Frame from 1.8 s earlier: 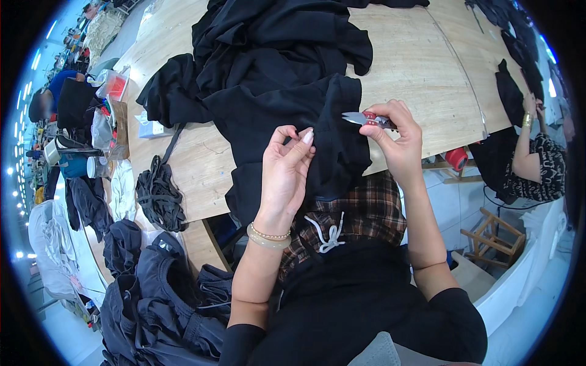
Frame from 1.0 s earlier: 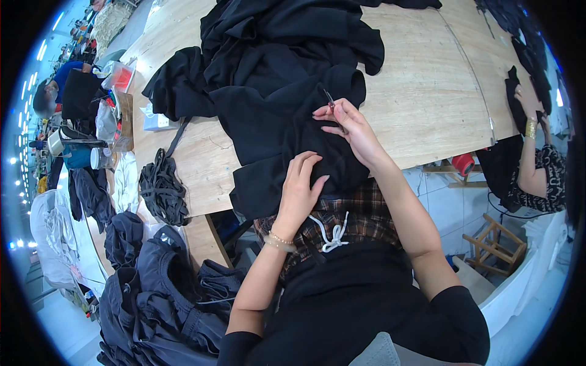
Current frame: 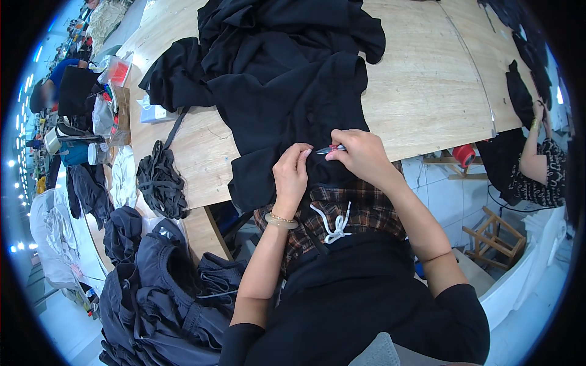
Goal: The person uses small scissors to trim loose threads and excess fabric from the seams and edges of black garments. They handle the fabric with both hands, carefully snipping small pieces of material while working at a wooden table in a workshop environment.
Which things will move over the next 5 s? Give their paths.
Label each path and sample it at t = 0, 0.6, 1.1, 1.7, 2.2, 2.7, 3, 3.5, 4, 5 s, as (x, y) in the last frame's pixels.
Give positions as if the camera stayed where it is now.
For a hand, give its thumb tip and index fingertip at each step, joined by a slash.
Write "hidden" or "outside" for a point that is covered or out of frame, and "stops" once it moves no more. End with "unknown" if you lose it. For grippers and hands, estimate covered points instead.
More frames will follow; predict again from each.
red-handled thread snips: (333, 148) (344, 130) (388, 146) (464, 141) (377, 101) (370, 112) (371, 112) (390, 123) (380, 137) (364, 147)
black trousers: (316, 157) (315, 155) (311, 155) (307, 162) (316, 149) (324, 154) (325, 153) (328, 153) (331, 164) (331, 166)
left hand: (306, 150)/(307, 149) (277, 153)/(284, 153) (252, 205)/(248, 203) (160, 209)/(164, 210) (307, 145)/(301, 133) (343, 136)/(341, 128) (327, 121)/(328, 123) (349, 145)/(341, 131) (348, 144)/(347, 135) (346, 139)/(344, 133)
right hand: (328, 155)/(341, 146) (344, 136)/(357, 128) (375, 147)/(377, 142) (431, 127)/(430, 127) (358, 105)/(358, 104) (354, 112)/(355, 107) (368, 102)/(360, 106) (387, 128)/(388, 121) (377, 145)/(387, 135) (369, 147)/(368, 148)

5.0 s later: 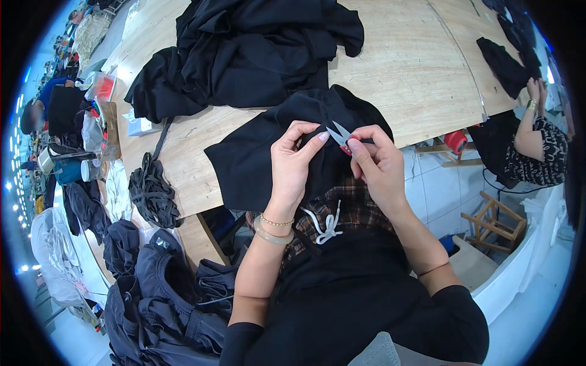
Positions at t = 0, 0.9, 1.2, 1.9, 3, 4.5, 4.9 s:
red-handled thread snips: (346, 143) (361, 121) (371, 121) (361, 114) (288, 114) (322, 103) (322, 102)
black trousers: (315, 165) (315, 162) (316, 159) (321, 158) (297, 165) (296, 159) (296, 159)
left hand: (328, 136)/(325, 130) (327, 140)/(323, 133) (328, 140)/(325, 125) (320, 145)/(319, 140) (279, 148)/(258, 130) (279, 140)/(272, 132) (278, 134)/(275, 133)
right hand: (351, 142)/(351, 144) (372, 123)/(367, 117) (356, 125)/(358, 127) (358, 127)/(360, 123) (304, 121)/(292, 109) (326, 98)/(317, 99) (325, 99)/(316, 98)

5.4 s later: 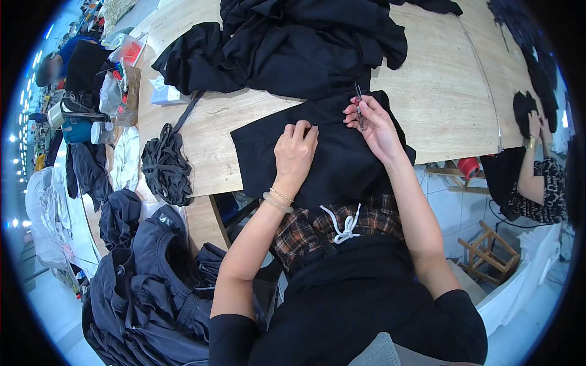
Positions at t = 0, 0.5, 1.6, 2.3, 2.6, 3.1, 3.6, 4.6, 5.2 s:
red-handled thread snips: (359, 106) (347, 106) (365, 134) (366, 123) (374, 124) (314, 118) (440, 4) (373, 151) (376, 144)
black trousers: (325, 157) (326, 156) (333, 162) (334, 165) (318, 161) (327, 163) (354, 116) (339, 155) (344, 159)
left hand: (315, 134)/(314, 129) (308, 136)/(301, 121) (328, 147)/(322, 138) (317, 146)/(302, 119) (252, 137)/(242, 136) (262, 123)/(266, 119) (300, 129)/(291, 128) (313, 148)/(310, 135) (336, 158)/(335, 145)
right hand: (363, 103)/(354, 101) (344, 112)/(345, 110) (356, 142)/(367, 131) (361, 127)/(372, 120) (355, 123)/(368, 125) (283, 129)/(283, 112) outside/(397, 1) (343, 159)/(349, 156) (342, 144)/(342, 134)

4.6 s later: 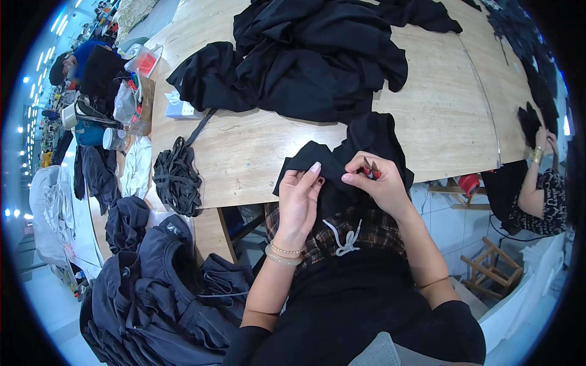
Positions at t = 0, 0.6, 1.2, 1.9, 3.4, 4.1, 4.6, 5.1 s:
red-handled thread snips: (372, 170) (373, 164) (364, 158) (351, 174) (355, 155) stops
left hand: (317, 168)/(314, 155) (338, 177)/(336, 165) (336, 174)/(335, 167) (317, 168)/(321, 164) (317, 167)/(327, 167) (318, 168)/(327, 167) stops
right hand: (344, 178)/(350, 175) (342, 164)/(342, 155) (338, 161)/(341, 150) (349, 177)/(355, 133) (357, 164)/(355, 145) (360, 158)/(360, 140) (354, 164)/(356, 147) (352, 160)/(358, 143)

